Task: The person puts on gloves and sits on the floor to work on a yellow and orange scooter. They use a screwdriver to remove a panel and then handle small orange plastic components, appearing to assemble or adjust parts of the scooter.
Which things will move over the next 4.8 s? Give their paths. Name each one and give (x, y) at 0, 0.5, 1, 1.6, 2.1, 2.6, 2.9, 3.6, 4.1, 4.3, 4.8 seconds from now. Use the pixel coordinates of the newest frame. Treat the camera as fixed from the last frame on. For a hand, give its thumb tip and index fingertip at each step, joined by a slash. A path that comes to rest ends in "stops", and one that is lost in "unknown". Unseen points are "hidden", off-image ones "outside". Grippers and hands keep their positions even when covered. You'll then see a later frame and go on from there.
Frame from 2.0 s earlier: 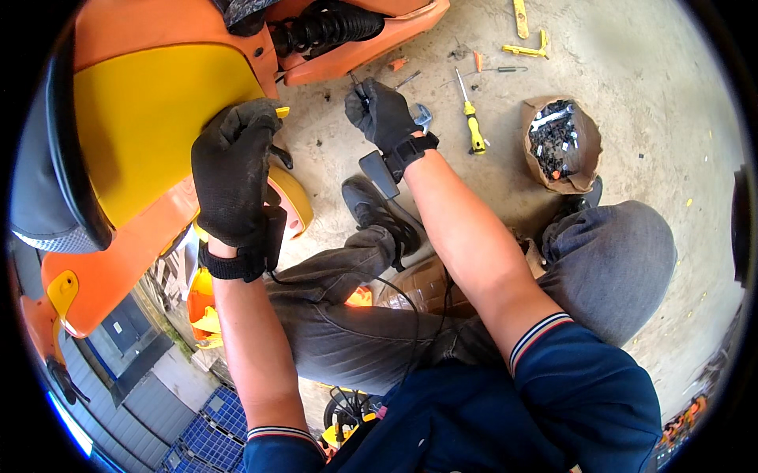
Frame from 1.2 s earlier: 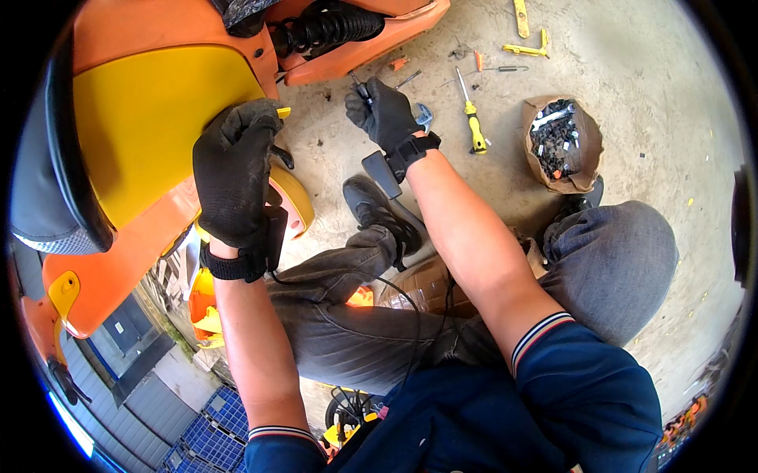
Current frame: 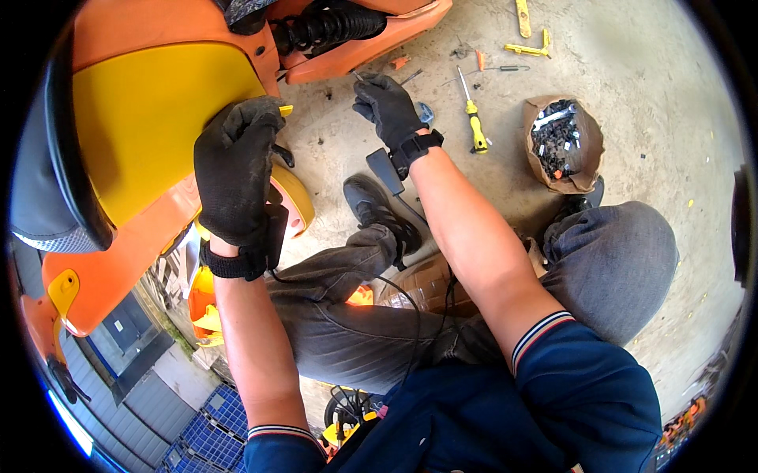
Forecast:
long orange plastic cover panel: (364, 53) (362, 59) (362, 62) (350, 69) (358, 64) (358, 72) (375, 79) (384, 116) (365, 116) stops
adjustable wrench: (425, 116) (425, 116) (425, 116) (425, 116) (425, 116) (425, 116) (425, 116) (425, 116) (425, 116) (425, 116) (425, 168)
short black screwdriver: (360, 79) (359, 80) (355, 83) (355, 67) (366, 64) (364, 68) (383, 98) (393, 125) (397, 137) (393, 146) (386, 186)
right hand: (364, 81)/(361, 80) (365, 85)/(363, 80) (367, 81)/(363, 76) (368, 57)/(363, 66) (387, 49)/(374, 63) (378, 61)/(370, 67) (396, 88)/(387, 94) (391, 132)/(393, 140) (396, 136)/(399, 138) (394, 145)/(395, 146) (421, 149)/(438, 140)

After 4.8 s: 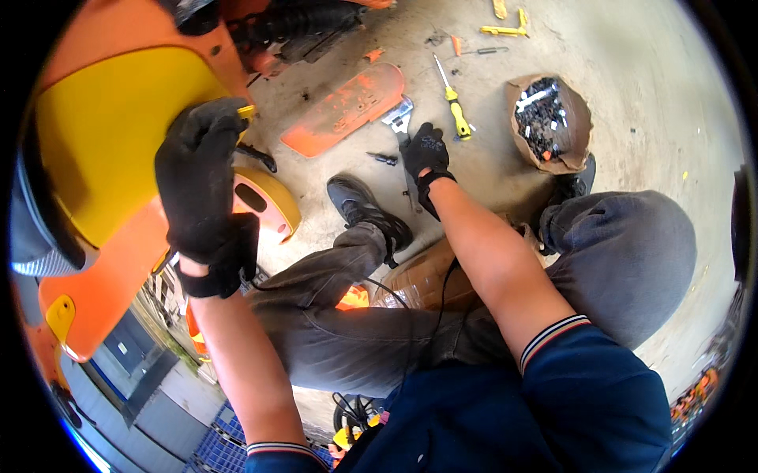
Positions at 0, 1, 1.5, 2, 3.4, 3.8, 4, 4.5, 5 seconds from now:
adjustable wrench: (407, 160) (433, 155) (448, 129) (419, 80) (384, 74) (381, 70) (387, 101) (359, 84) (230, 168)
small yellow plastic piece: (246, 111) (238, 109) (159, 96) (163, 100) (181, 85) (186, 82) (188, 81) (189, 75) hidden
left hand: (234, 137)/(239, 116) (219, 134)/(230, 113) (147, 126)/(146, 103) (157, 130)/(156, 102) (162, 116)/(161, 92) (167, 110)/(170, 86) (170, 104)/(171, 84) (172, 100)/(172, 80) (116, 118)/(111, 96)
right hand: (404, 141)/(420, 131) (423, 152)/(435, 143) (400, 99)/(411, 104) (383, 82)/(387, 71) (369, 86)/(380, 97) (364, 85)/(368, 95) (385, 76)/(371, 99) (374, 75)/(372, 97) (380, 69)/(379, 94)

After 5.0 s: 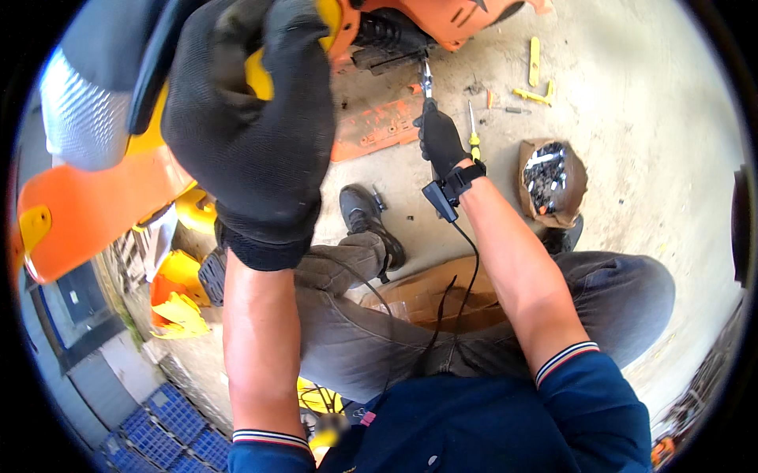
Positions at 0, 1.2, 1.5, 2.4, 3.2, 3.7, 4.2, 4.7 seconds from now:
adjustable wrench: (428, 104) (441, 130) (442, 130) (467, 170) hidden hidden (500, 169) (500, 169)
left hand: (299, 18)/outside (160, 31)/(131, 8) (159, 25)/(140, 14) (275, 137)/(257, 59) (367, 107)/(376, 99) (374, 105)/(379, 101) (376, 101)/(377, 111) (381, 107)/(380, 108)
right hand: (427, 101)/(418, 122) (437, 94)/(426, 121) (436, 91)/(430, 121) (463, 183)/(473, 177) (423, 105)/(406, 100) (407, 123)/(404, 99) (396, 121)/(398, 105) (398, 120)/(401, 113)

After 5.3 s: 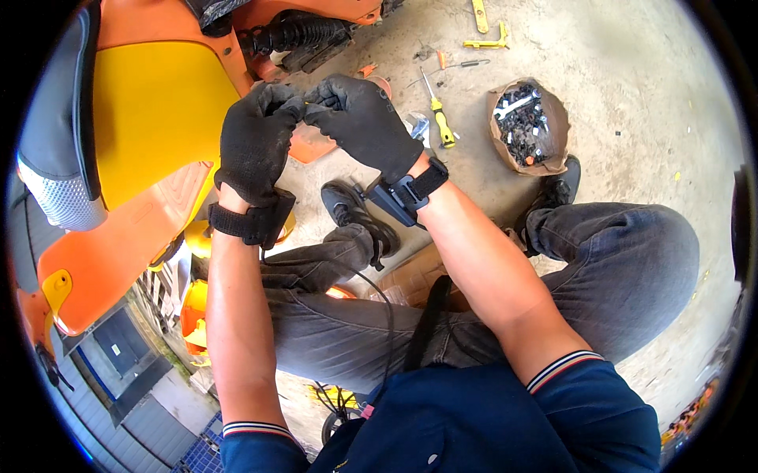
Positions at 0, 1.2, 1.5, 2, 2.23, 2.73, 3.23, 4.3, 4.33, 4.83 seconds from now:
small yellow plastic piece: (306, 103) (304, 103) (304, 106) hidden hidden hidden hidden (356, 52) stops
left hand: (296, 105)/(296, 106) (293, 104)/(295, 104) (297, 106)/(294, 109) (294, 110)/(293, 114) (294, 116)/(292, 122) (296, 114)/(291, 117) (294, 112)/(294, 115) (249, 88)/(247, 81) stops
right hand: (310, 113)/(316, 108) (312, 115)/(316, 112) (312, 118)/(317, 116) (313, 119)/(313, 116) (316, 122)/(315, 121) (316, 117)/(313, 114) (314, 115)/(317, 115) (362, 70)/(360, 70) (363, 70)/(360, 71) (356, 60)/(356, 64)

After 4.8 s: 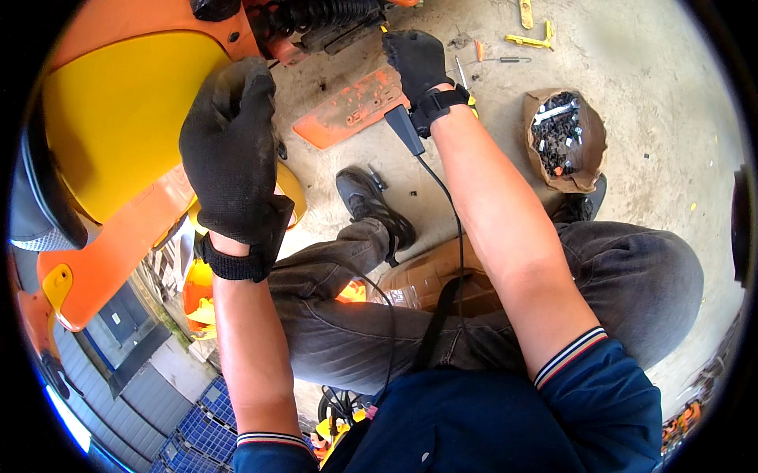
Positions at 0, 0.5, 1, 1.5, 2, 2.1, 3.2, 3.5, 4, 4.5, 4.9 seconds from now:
right hand: (386, 41)/(386, 45) (385, 39)/(382, 42) (383, 38)/(386, 43) (391, 40)/(395, 44) (387, 35)/(396, 33) stops

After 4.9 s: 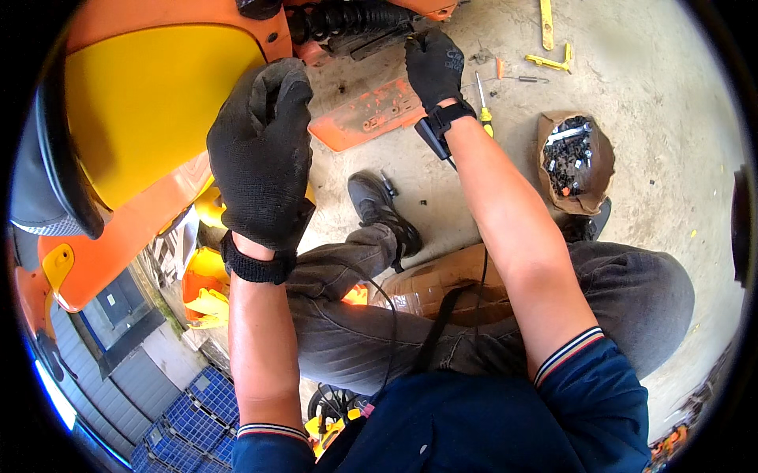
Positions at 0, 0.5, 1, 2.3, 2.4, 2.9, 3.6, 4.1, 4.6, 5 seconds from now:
small orange plastic strip: (499, 67) (499, 67) (499, 65) (423, 59) (417, 60) (350, 96) (353, 101) (359, 97) (353, 101) (361, 94)
left hand: (298, 83)/(295, 76) (302, 85)/(303, 76) (303, 90)/(300, 82) (333, 95)/(328, 82) (335, 98)/(329, 79) (356, 115)/(343, 84) (352, 121)/(344, 111) (360, 120)/(354, 100) (355, 121)/(348, 121) (356, 120)/(351, 129)
right hand: (413, 42)/(416, 42) (434, 80)/(437, 83) (496, 88)/(496, 76) (436, 71)/(426, 56) (432, 72)/(421, 57) (389, 92)/(372, 81) (384, 96)/(365, 84) (387, 94)/(370, 82) (379, 93)/(362, 84) (383, 92)/(364, 81)

